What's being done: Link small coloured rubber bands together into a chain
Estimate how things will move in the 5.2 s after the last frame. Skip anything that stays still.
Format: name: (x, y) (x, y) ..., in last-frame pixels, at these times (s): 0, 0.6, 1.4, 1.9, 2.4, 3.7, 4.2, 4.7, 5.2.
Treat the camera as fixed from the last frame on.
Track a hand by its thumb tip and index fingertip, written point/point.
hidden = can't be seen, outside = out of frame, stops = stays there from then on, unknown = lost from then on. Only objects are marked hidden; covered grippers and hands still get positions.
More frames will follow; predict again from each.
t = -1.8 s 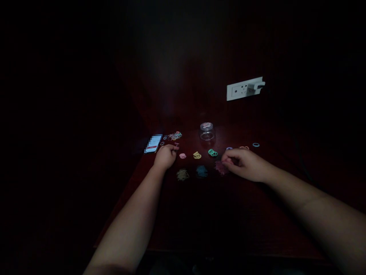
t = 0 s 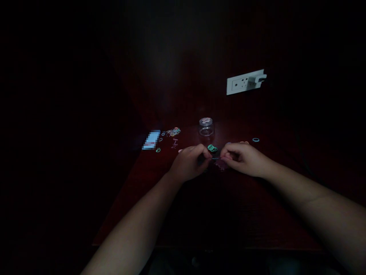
small pale rubber band: (216, 159) (217, 160) (218, 161) (217, 160) (217, 161) (216, 161) (202, 158) (217, 162) (216, 158)
left hand: (209, 160)/(208, 158) (211, 162)/(210, 160) (212, 162)/(210, 161) (211, 161)/(209, 161) (210, 162)/(210, 161) (207, 165)/(208, 163) (199, 161)/(201, 160) (217, 162)/(217, 161) (211, 159)/(214, 157)
right hand: (222, 160)/(224, 162) (221, 161)/(224, 164) (223, 164)/(226, 165) (222, 163)/(225, 165) (222, 163)/(225, 165) (222, 164)/(225, 166) (222, 163)/(226, 166) (216, 166)/(221, 169) (220, 162)/(223, 164)

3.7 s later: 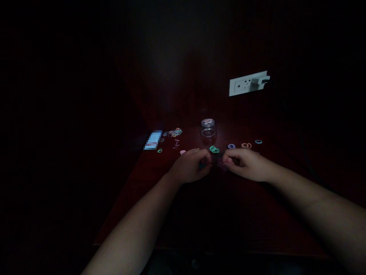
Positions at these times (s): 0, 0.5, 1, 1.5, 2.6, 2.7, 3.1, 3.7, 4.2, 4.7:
small pale rubber band: (217, 163) (203, 160) (219, 163) (218, 160) (201, 161) (200, 162) (197, 162) hidden hidden hidden
left hand: (209, 166)/(209, 164) (201, 162)/(203, 161) (219, 164)/(219, 163) (212, 161)/(216, 159) (200, 163)/(201, 164) (200, 164)/(201, 165) (196, 161)/(200, 161) (170, 150)/(175, 149) (173, 149)/(172, 149) (173, 148)/(172, 147)

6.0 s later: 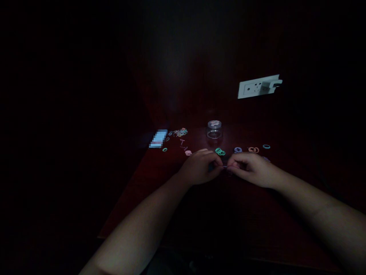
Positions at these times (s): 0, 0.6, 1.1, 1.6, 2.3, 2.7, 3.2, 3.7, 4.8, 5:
small purple rubber band: (225, 167) (225, 169) (226, 169) (225, 168) (225, 168) (225, 168) (225, 168) (227, 168) (260, 157) (267, 159)
left hand: (222, 168)/(221, 168) (221, 170)/(221, 170) (224, 170)/(224, 170) (222, 169)/(222, 170) (218, 167)/(218, 168) (223, 170)/(223, 169) (220, 169)/(221, 169) (224, 172)/(222, 169) (201, 154)/(201, 154) (189, 148)/(188, 145)
right hand: (227, 169)/(230, 172) (228, 170)/(232, 173) (228, 170)/(231, 173) (228, 170)/(231, 173) (230, 169)/(233, 173) (228, 170)/(231, 173) (230, 169)/(231, 173) (230, 169)/(232, 172) (262, 160)/(263, 162) (268, 160)/(269, 162)

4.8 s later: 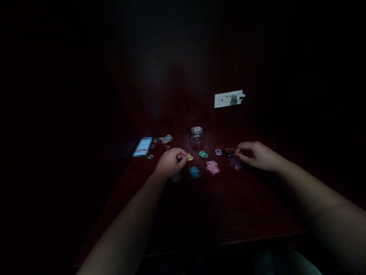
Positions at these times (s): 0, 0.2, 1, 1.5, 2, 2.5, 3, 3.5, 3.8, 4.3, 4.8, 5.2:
left hand: (187, 157)/(187, 157) (175, 153)/(174, 150) (171, 155)/(168, 151) (168, 156)/(170, 153) (167, 156)/(167, 154) (167, 157)/(169, 155) (169, 153)/(167, 151) (169, 154)/(168, 152) (170, 155)/(168, 153) (171, 155)/(170, 154) (169, 154)/(171, 152) (168, 154)/(169, 155)
right hand: (237, 157)/(237, 159) (241, 157)/(242, 159) (243, 155)/(241, 154) (244, 149)/(243, 150) (241, 148)/(242, 150) stops

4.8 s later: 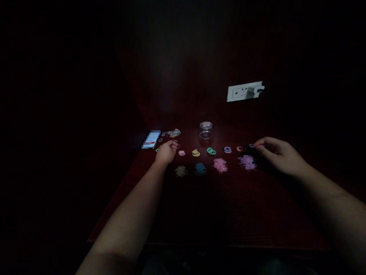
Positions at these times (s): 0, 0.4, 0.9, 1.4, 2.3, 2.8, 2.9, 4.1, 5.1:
small purple rubber band: hidden hidden hidden (170, 149) (213, 160) stops
left hand: (175, 148)/(178, 146) (175, 149)/(176, 149) (171, 147)/(172, 148) (170, 148)/(169, 147) (213, 160)/(213, 158) (210, 158)/(210, 157) (210, 159)/(211, 157) (211, 160)/(212, 160) (210, 159)/(211, 160)
right hand: (254, 146)/(254, 148) (254, 147)/(254, 149) (255, 146)/(255, 149) (254, 146)/(255, 149) (221, 164)/(219, 162) (211, 161)/(216, 166) (214, 160)/(217, 166) (218, 161)/(218, 166) (218, 159)/(218, 162)

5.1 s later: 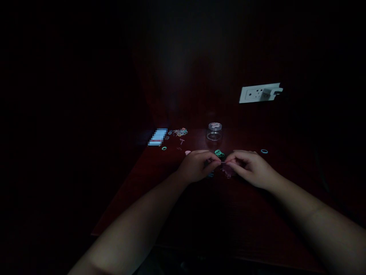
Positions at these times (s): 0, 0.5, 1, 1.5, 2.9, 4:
left hand: (219, 162)/(220, 164) (220, 163)/(220, 164) (219, 164)/(220, 166) (220, 167)/(218, 165) (184, 145)/(186, 143) (178, 146)/(178, 147)
right hand: (227, 163)/(227, 166) (227, 163)/(227, 167) (227, 164)/(227, 168) (226, 165)/(228, 169) (267, 160)/(268, 161) (271, 153)/(269, 156)

